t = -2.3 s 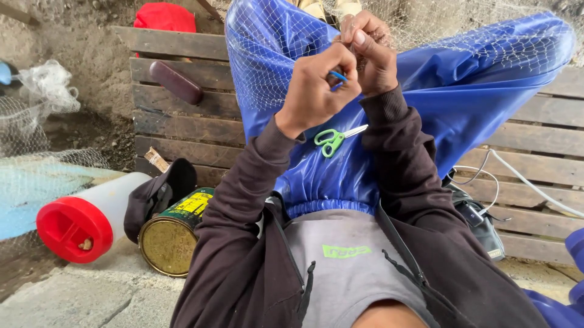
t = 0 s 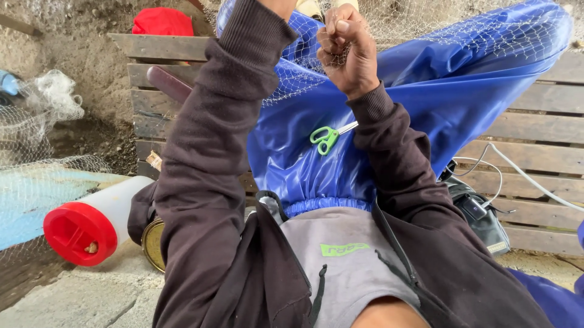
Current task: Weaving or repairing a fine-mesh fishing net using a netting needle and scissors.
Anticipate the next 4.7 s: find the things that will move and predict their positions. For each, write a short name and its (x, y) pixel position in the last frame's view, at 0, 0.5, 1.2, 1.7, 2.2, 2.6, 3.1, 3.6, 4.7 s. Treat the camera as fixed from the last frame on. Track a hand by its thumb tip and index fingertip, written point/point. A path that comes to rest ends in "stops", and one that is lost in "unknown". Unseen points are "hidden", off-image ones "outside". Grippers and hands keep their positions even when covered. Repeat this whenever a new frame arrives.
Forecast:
blue netting needle: hidden (346, 129) (306, 22) (312, 9) outside (331, 0) hidden hidden (338, 16)
fine-mesh fishing net: (376, 38) (377, 37) (381, 31) (384, 29) (388, 30) (387, 31) (387, 29) (394, 35) (394, 34)
right hand: (334, 24)/(340, 32) (330, 22)/(336, 20) (361, 4)/(340, 25) (353, 8)/(341, 23) (347, 11)/(344, 20) (343, 13)/(338, 22) (339, 11)/(340, 14) (342, 13)/(346, 29) (342, 16)/(342, 22)

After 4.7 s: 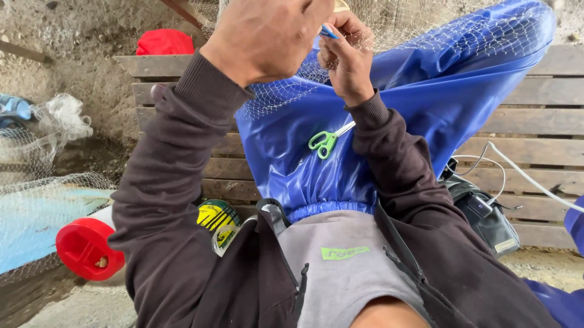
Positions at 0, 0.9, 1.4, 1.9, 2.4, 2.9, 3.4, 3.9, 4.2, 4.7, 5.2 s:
blue netting needle: (319, 28) hidden hidden hidden (286, 127) (350, 92) (336, 65) (319, 33) (308, 11) hidden hidden
fine-mesh fishing net: (376, 41) (369, 37) (368, 39) (372, 41) (373, 47) (373, 44) (380, 48) (362, 53) (362, 53) (365, 52) (368, 52)
left hand: (314, 15)/(316, 3) (309, 26)/(313, 15) unknown
right hand: (325, 28)/(327, 33) (323, 27)/(329, 33) (328, 25)/(332, 32) (328, 33)/(334, 38) (338, 42)/(340, 37) (340, 51)/(343, 28) (340, 35)/(336, 32) (309, 41)/(306, 39) (307, 41)/(306, 47) (308, 42)/(310, 54) (309, 46)/(307, 39)

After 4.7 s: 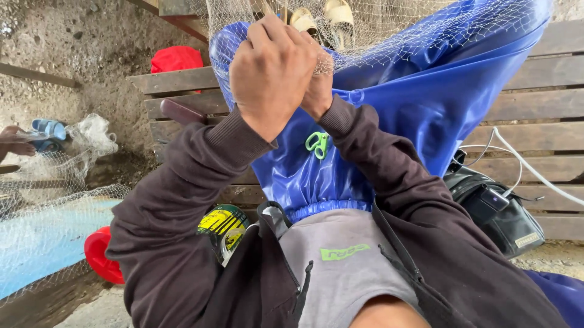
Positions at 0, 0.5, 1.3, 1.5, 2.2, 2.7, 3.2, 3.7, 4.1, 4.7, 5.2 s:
blue netting needle: hidden hidden (300, 135) (317, 134) (316, 130) (260, 33) (266, 35) (273, 18) (275, 20) (282, 24) (281, 33)
fine-mesh fishing net: (336, 56) (342, 56) (341, 50) (347, 54) (355, 56) (354, 48) (359, 47) (358, 45) (356, 46) stops
right hand: (283, 53)/(287, 63) (283, 56)/(281, 50) (300, 47)/(298, 51) (310, 44)/(309, 47) (323, 48)/(319, 51) (318, 35)/(318, 42) (317, 31)/(318, 39) (313, 35)/(314, 42) (312, 35)/(314, 44) (316, 31)/(323, 48) (304, 36)/(312, 45)

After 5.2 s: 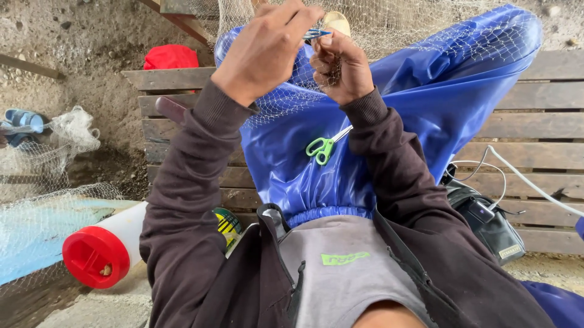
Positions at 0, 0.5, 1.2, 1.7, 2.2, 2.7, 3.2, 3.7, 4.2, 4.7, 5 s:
blue netting needle: (301, 36) (298, 27) (230, 119) (308, 141) (307, 138) (297, 94) (284, 37) (281, 28) (305, 33) (319, 55) (312, 55)
left hand: (296, 38)/(318, 17) (329, 48)/(332, 40) (293, 83)/(283, 57) (339, 136)/(350, 123) (340, 135)/(353, 122) (277, 45)/(293, 33) (310, 37)/(316, 27) (305, 22)/(303, 31) (331, 45)/(332, 25) (338, 75)/(344, 76) (328, 66)/(322, 74)
right hand: (321, 41)/(327, 51) (322, 50)/(317, 41) (325, 41)/(330, 48) (330, 54)/(331, 63) (332, 60)/(332, 62) (338, 41)/(339, 53) (334, 42)/(338, 50) (331, 41)/(332, 50) (325, 46)/(332, 48) (339, 59)/(335, 48) (326, 56)/(322, 46)

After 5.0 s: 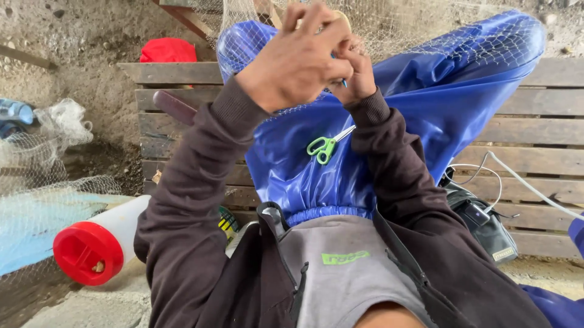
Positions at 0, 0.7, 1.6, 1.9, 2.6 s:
blue netting needle: (324, 53) (283, 125) (317, 120) (312, 109) (251, 120)
left hand: (340, 65)/(333, 73) (305, 100)/(300, 72) (327, 102)/(339, 88) (333, 101)/(342, 77) (260, 87)/(259, 60)
right hand: (334, 54)/(331, 44) (321, 45)/(328, 54) (339, 61)/(336, 63) (347, 42)/(341, 52) (338, 41)/(340, 50)

